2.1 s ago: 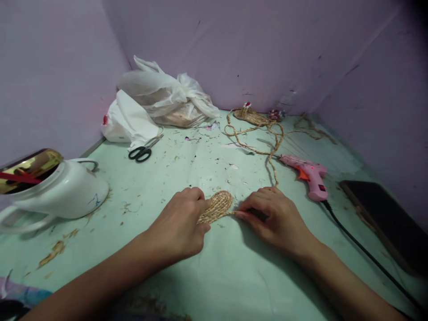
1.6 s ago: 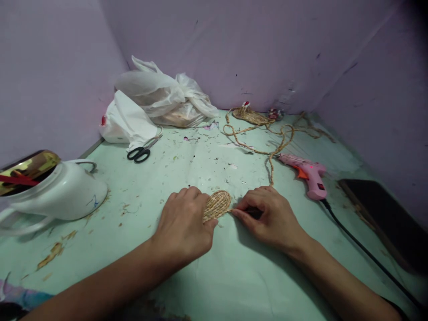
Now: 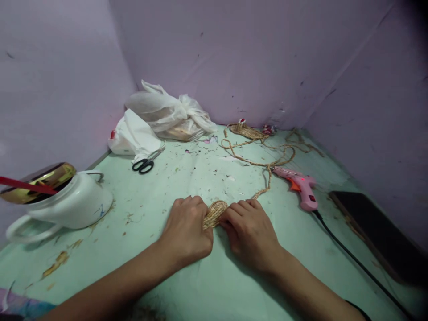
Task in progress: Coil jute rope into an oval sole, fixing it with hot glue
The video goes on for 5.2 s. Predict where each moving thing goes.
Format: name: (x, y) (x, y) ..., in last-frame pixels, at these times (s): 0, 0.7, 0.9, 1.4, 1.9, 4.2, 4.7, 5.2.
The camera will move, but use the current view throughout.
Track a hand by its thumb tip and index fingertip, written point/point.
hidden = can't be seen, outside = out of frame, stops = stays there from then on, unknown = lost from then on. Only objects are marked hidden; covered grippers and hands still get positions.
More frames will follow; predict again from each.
coiled oval jute sole: (213, 216) (204, 221) (205, 219) (206, 214) (219, 218) hidden hidden hidden
long twisted jute rope: (269, 174) (261, 172) (262, 172) (268, 168) (281, 177) hidden hidden (244, 163)
left hand: (206, 226)/(207, 227) (205, 234)/(208, 226) (202, 227)/(206, 223) (201, 227)/(205, 224) (212, 231)/(215, 219) unknown
right hand: (225, 218)/(222, 224) (218, 230)/(208, 231) (216, 229)/(206, 231) (215, 229)/(206, 234) (227, 222)/(220, 227) unknown

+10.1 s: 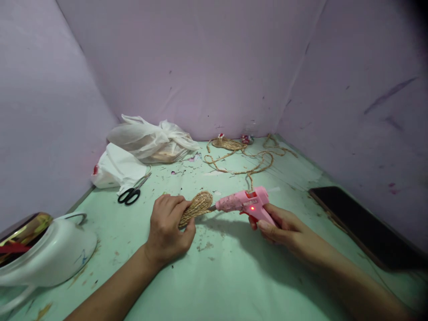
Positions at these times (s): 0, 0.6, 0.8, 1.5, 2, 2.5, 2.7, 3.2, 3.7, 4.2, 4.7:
coiled oval jute sole: (195, 208) (197, 209) (197, 211) (196, 235) (197, 235) (197, 236) (197, 235) (198, 235) (206, 235) stops
pink hot glue gun: (250, 202) (249, 205) (272, 187) (289, 177) (287, 183) stops
long twisted jute rope: (249, 179) (249, 179) (249, 179) (249, 179) (242, 186) (242, 190) (243, 189) (244, 188) (250, 188) (249, 189) (247, 191)
left hand: (188, 217)/(192, 205) (190, 218)/(194, 206) (190, 220)/(193, 208) (185, 242)/(193, 231) (185, 245)/(195, 234) (185, 245)/(196, 236) (185, 245)/(196, 235) (185, 244)/(197, 236) (187, 234)/(202, 235) (195, 242)/(204, 232) (203, 241)/(205, 233)
right hand: (254, 223)/(253, 227) (254, 224)/(252, 229) (278, 206)/(266, 210) (287, 185)/(287, 187) (223, 230)/(221, 226) (222, 227)/(225, 232) (225, 220)/(221, 227) (222, 219)/(219, 224) (225, 228)/(229, 228) (229, 235)/(225, 233) (218, 239)/(216, 244)

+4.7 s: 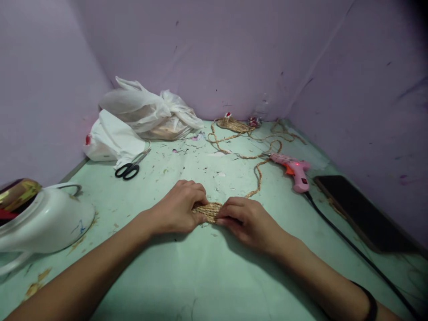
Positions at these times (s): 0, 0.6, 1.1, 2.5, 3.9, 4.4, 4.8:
coiled oval jute sole: (208, 212) (210, 213) (211, 214) (218, 216) (222, 212) (220, 212) (220, 216)
pink hot glue gun: (295, 169) (295, 169) (295, 169) (295, 169) (295, 169) (294, 167) (274, 170)
long twisted jute rope: (258, 172) (259, 171) (259, 170) (255, 171) (262, 165) (278, 165) (278, 165)
left hand: (205, 218)/(207, 211) (207, 221)/(211, 211) (209, 220)/(212, 214) (208, 219)/(220, 210) (217, 221)/(214, 213) (212, 221)/(211, 208) (215, 218)/(213, 202)
right hand: (222, 217)/(219, 221) (250, 206)/(252, 213) (232, 213)/(233, 213) (221, 213)/(214, 196) (256, 195)/(249, 195) (292, 183)/(303, 193) unknown

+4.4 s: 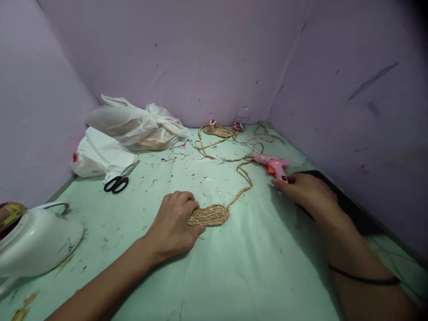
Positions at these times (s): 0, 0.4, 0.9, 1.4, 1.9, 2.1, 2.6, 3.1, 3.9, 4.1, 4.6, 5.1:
coiled oval jute sole: (208, 216) (206, 220) (197, 208) (187, 193) (172, 185) (174, 185) (175, 185) (175, 186) (178, 189) (179, 189) (182, 192) (185, 194)
pink hot glue gun: (275, 167) (258, 171) (227, 179) (245, 166) (250, 191) (245, 194) (240, 198) (240, 196) (243, 193) stops
left hand: (201, 226)/(199, 213) (201, 222)/(199, 208) (201, 203)/(191, 192) (201, 198)/(198, 196) (181, 190)/(179, 188) (181, 190)/(179, 187) (182, 191)/(180, 188) (182, 191)/(179, 189) (186, 194)/(184, 190) (187, 196)/(186, 191) (192, 201)/(190, 196) (194, 204)/(193, 200)

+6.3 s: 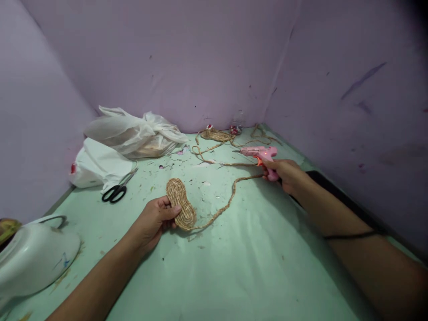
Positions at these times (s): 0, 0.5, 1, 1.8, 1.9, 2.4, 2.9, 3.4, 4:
coiled oval jute sole: (181, 204) (172, 221) (173, 217) (186, 223) stops
pink hot glue gun: (264, 156) (261, 159) (257, 162) (254, 170) stops
long twisted jute rope: (241, 179) (241, 179) (241, 179) (243, 200) (243, 199) (246, 196) (246, 194) (249, 193) (253, 197)
left hand: (189, 211)/(185, 208) (173, 226)/(173, 225) (176, 216)/(177, 213) (185, 228)/(179, 223) (184, 232)/(180, 226) stops

